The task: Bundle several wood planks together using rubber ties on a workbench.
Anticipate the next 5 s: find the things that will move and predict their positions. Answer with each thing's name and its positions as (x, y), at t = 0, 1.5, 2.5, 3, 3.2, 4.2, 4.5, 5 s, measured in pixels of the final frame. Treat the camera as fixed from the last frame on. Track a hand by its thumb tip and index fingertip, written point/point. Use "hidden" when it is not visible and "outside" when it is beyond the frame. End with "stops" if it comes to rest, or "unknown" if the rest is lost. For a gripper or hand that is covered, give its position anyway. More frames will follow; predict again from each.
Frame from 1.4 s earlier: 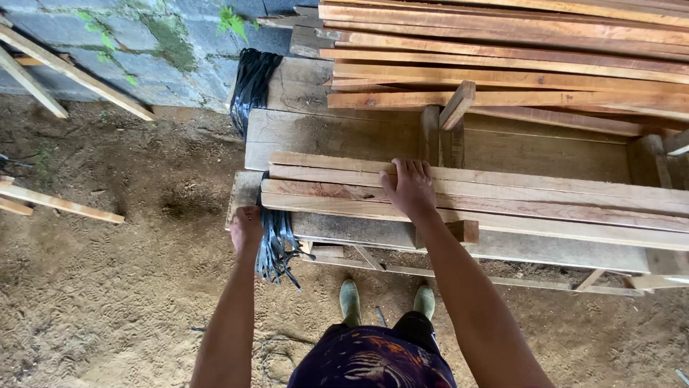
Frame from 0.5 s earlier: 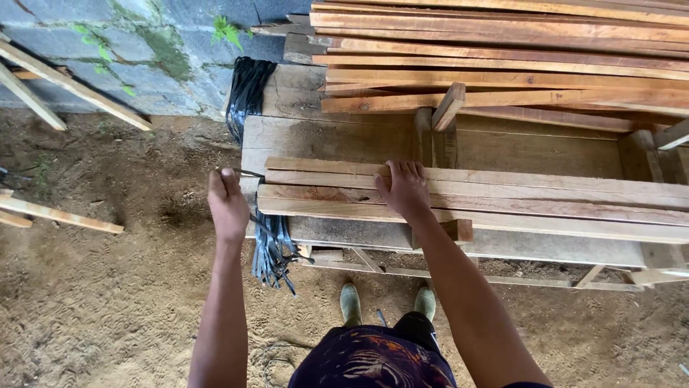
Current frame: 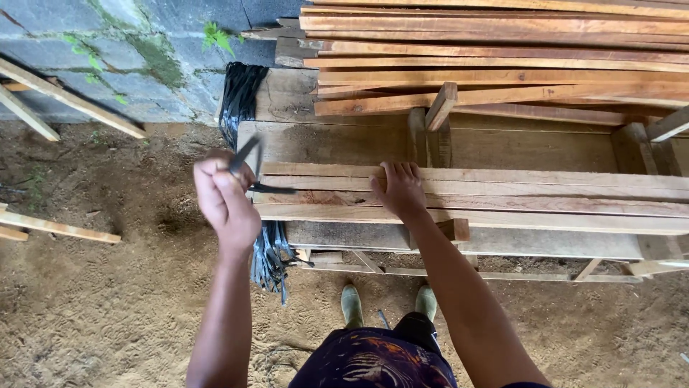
black rubber tie strip: (250, 172) (395, 174) (468, 170) (517, 171) (528, 164) (563, 178) (498, 169) (492, 165)
left hand: (216, 168)/(241, 167) (368, 199)/(364, 206) (426, 162)/(429, 171) (477, 155)/(474, 159) (509, 158)/(505, 162) (520, 187)/(516, 169) (537, 248)/(523, 249) (483, 241)/(480, 239)
right hand: (373, 180)/(383, 167) (400, 153)/(392, 155) (542, 180)/(534, 183) (574, 191)/(571, 171) (553, 178)/(543, 158) (508, 161)/(507, 157) (483, 166)/(479, 167) (478, 164)/(474, 166)

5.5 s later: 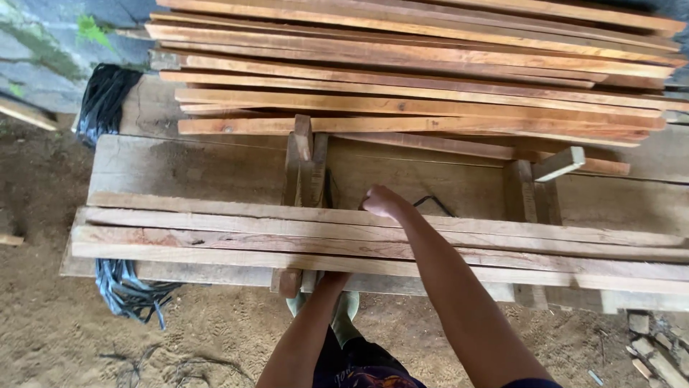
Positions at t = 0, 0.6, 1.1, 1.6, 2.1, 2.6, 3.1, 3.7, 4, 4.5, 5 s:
black rubber tie strip: (368, 206) (349, 213) (346, 234) (355, 274) (359, 258) (341, 240) (336, 242) (339, 242) (338, 248) (340, 249) (337, 244)
left hand: (348, 265)/(349, 261) (353, 292)/(348, 274) (336, 320)/(345, 307) (336, 333)/(353, 306) (349, 304)/(354, 288) (338, 258)/(340, 247) (334, 214)/(339, 208) (348, 215)/(338, 215) (346, 216)/(341, 215) (348, 219)/(347, 212) (342, 219)/(340, 225)
right hand: (369, 211)/(368, 213) (356, 209)/(354, 209) (341, 238)/(338, 229) (353, 277)/(348, 268) (367, 255)/(351, 249) (344, 222)/(340, 217) (344, 206)/(340, 202) (344, 212)/(347, 209) (346, 219)/(343, 217) (346, 211)/(348, 212) (351, 217)/(346, 208)

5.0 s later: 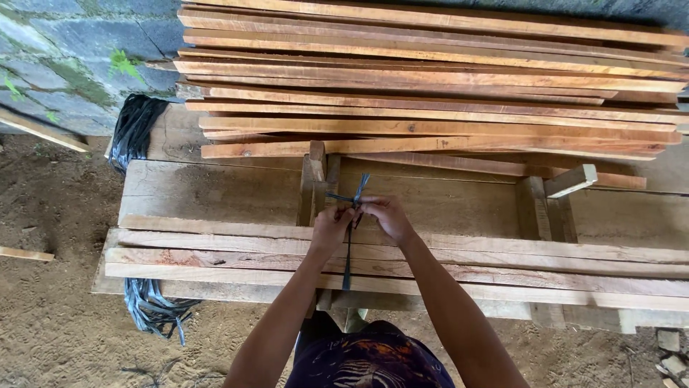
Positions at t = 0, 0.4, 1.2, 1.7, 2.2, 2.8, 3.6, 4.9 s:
right hand: (363, 206)/(358, 198) (355, 209)/(358, 201) (352, 209)/(355, 210) (359, 205)/(361, 203) (355, 215)/(355, 206) (353, 211)/(352, 203) (353, 213)/(356, 208) (350, 210)/(354, 213)

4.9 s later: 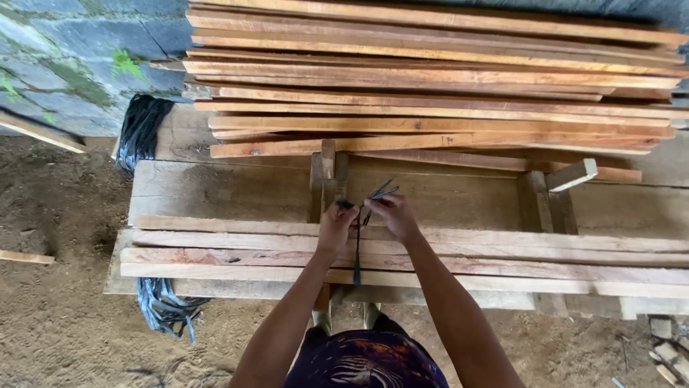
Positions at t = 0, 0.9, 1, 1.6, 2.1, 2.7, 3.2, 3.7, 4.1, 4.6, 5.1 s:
black rubber tie strip: (358, 233) (355, 230) (356, 232) (362, 232) (356, 234) (354, 229) (356, 230) (359, 241) (358, 243) (348, 221) (354, 228)
left hand: (357, 207)/(357, 209) (350, 210)/(348, 207) (353, 210)/(354, 207) (344, 228)/(343, 238) (343, 209)/(347, 222) (349, 207)/(346, 222) (352, 212)/(349, 226) (340, 228)/(351, 224) (341, 226)/(354, 224) (341, 188)/(351, 192) (343, 206)/(345, 229)
right hand: (361, 202)/(365, 205) (360, 214)/(359, 210) (360, 216)/(359, 211) (368, 214)/(375, 214) (353, 197)/(354, 205) (357, 179)/(363, 185) (357, 175)/(369, 184) (351, 197)/(361, 201) (363, 214)/(367, 210) (358, 186)/(355, 194) (358, 179)/(360, 190)

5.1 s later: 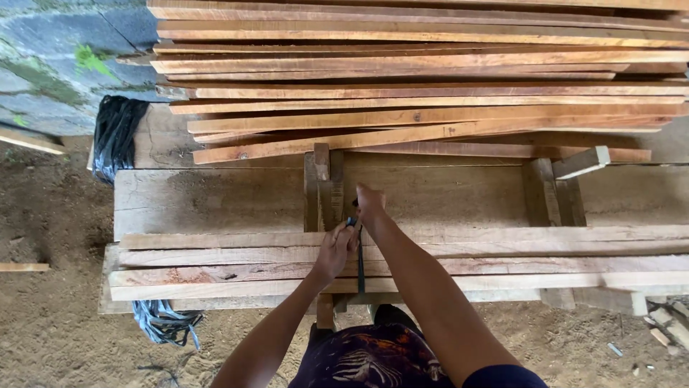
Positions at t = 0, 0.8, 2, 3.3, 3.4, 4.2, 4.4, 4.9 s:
black rubber tie strip: (360, 239) (361, 237) (369, 259) (370, 267) (371, 270) (377, 270) (371, 263) (373, 272)
left hand: (349, 223)/(352, 247) (358, 210)/(363, 212) (364, 233)/(364, 251) (365, 249)/(367, 265) (365, 252)/(362, 273) (363, 257)/(376, 269) (372, 245)/(367, 270) (367, 213)/(359, 239)
right hand: (360, 183)/(363, 194) (356, 187)/(360, 193) (360, 200)/(370, 208) (366, 203)/(370, 210) (367, 204)/(371, 211) (369, 212)/(378, 219) (382, 193)/(403, 202) (382, 258)/(387, 272)

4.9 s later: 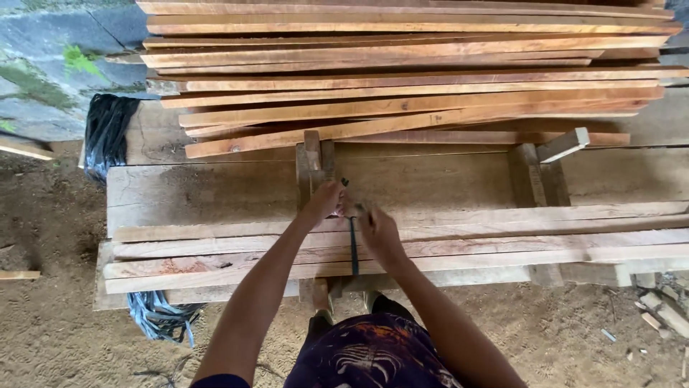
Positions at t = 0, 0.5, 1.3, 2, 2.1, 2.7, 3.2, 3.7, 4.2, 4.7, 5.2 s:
left hand: (345, 173)/(338, 199) (340, 184)/(339, 196) (348, 201)/(351, 214) (353, 210)/(353, 198) (354, 212)/(352, 201) (358, 219)/(351, 220) (356, 216)/(351, 212) (353, 215)/(353, 213) (352, 220)/(353, 209) (350, 218)/(345, 217) (350, 213)/(340, 213)
right hand: (359, 213)/(364, 227) (354, 237)/(351, 221) (353, 237)/(350, 223) (372, 221)/(356, 205) (377, 219)/(365, 195) (351, 188)/(344, 163) (357, 223)/(356, 209) (356, 218)/(354, 215) (355, 221)/(353, 212) (358, 220)/(354, 215) (350, 213)/(357, 219)

